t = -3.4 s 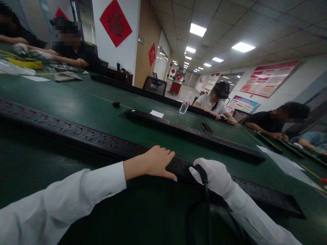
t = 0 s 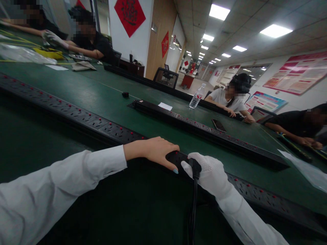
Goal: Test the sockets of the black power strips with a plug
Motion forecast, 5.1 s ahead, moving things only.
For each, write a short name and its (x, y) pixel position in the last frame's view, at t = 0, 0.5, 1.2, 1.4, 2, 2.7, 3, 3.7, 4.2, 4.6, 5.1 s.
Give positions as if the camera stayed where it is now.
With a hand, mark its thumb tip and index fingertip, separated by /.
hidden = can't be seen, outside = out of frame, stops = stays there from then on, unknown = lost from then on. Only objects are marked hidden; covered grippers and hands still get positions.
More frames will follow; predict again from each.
black plug with cord: (195, 167) (195, 167) (195, 167) (195, 166) (195, 166) (207, 154) (183, 156) (180, 160) stops
right hand: (186, 163)/(189, 159) (186, 163)/(190, 160) (186, 163)/(190, 160) (186, 163)/(190, 160) (186, 163)/(190, 160) (197, 146)/(192, 151) (175, 152)/(179, 154) stops

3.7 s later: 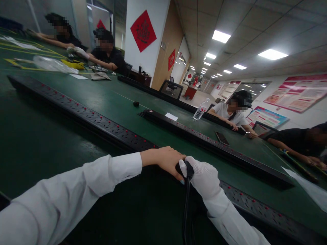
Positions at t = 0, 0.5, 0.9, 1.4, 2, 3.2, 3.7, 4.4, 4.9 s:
left hand: (183, 182)/(187, 163) (184, 183)/(185, 164) (183, 182)/(185, 164) (183, 182)/(183, 163) (183, 184)/(185, 163) (174, 173)/(184, 161) (180, 156)/(178, 156) (178, 155)/(180, 159) (178, 156)/(180, 159)
right hand: (183, 163)/(188, 164) (185, 166)/(188, 165) (185, 165)/(188, 165) (184, 164)/(187, 165) (185, 165)/(187, 166) (183, 171)/(182, 163) stops

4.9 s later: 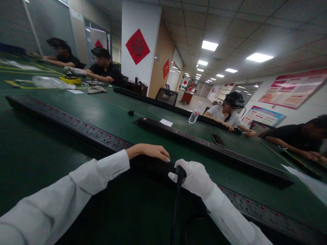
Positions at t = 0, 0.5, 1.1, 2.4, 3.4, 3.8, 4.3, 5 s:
black plug with cord: (181, 173) (181, 173) (181, 179) (165, 171) (167, 170) stops
left hand: (169, 160)/(172, 163) (169, 160)/(172, 164) (169, 160)/(170, 164) (167, 155)/(166, 160) (167, 155)/(165, 160) (153, 150)/(154, 152) (145, 150)/(150, 152) (144, 149)/(144, 152)
right hand: (173, 173)/(178, 169) (173, 173)/(178, 169) (173, 176)/(177, 163) (162, 168)/(170, 160) (165, 168)/(168, 160) stops

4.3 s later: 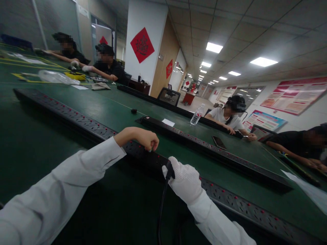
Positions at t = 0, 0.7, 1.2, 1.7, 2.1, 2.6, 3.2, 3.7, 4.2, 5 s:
left hand: (148, 149)/(153, 151) (147, 148)/(147, 150) (147, 148)/(148, 151) (148, 148)/(148, 151) (148, 148)/(148, 151) (148, 149)/(148, 151) (148, 149)/(148, 150) (148, 150)/(147, 151) (160, 156)/(161, 152) (159, 155)/(162, 156)

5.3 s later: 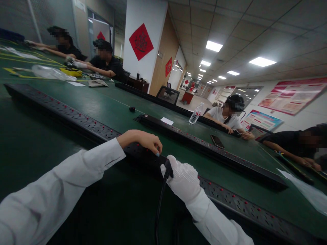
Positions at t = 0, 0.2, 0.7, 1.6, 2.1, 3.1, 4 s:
black plug with cord: (168, 168) (169, 168) (167, 154) (158, 165) (160, 162) (160, 162) (198, 176)
long black power strip: (158, 163) (158, 163) (158, 163) (158, 163) (156, 161) (187, 174) (183, 171)
left hand: (158, 154)/(161, 155) (159, 153)/(160, 154) (151, 156)/(157, 152) (142, 155)/(154, 149) (145, 155)/(154, 146) (165, 176)/(183, 157) (171, 182)/(186, 161)
right hand: (167, 166)/(169, 157) (166, 165)/(170, 159) (163, 153)/(165, 152) (153, 169)/(162, 146) (177, 182)/(190, 175) (205, 191)/(207, 168) (191, 171)/(195, 172)

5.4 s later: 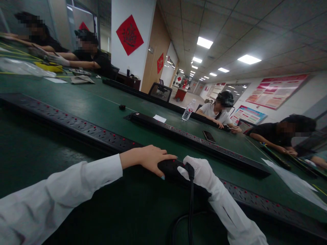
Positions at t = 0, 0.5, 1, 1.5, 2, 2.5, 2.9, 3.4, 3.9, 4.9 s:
black plug with cord: (190, 170) (190, 169) (190, 171) (190, 170) (200, 163) (183, 161) (175, 166) stops
right hand: (182, 168)/(186, 167) (182, 167)/(185, 165) (182, 167)/(185, 165) (182, 167)/(185, 166) (192, 157)/(190, 159) (176, 156)/(180, 160) (172, 159)/(177, 161) (173, 163)/(177, 162) stops

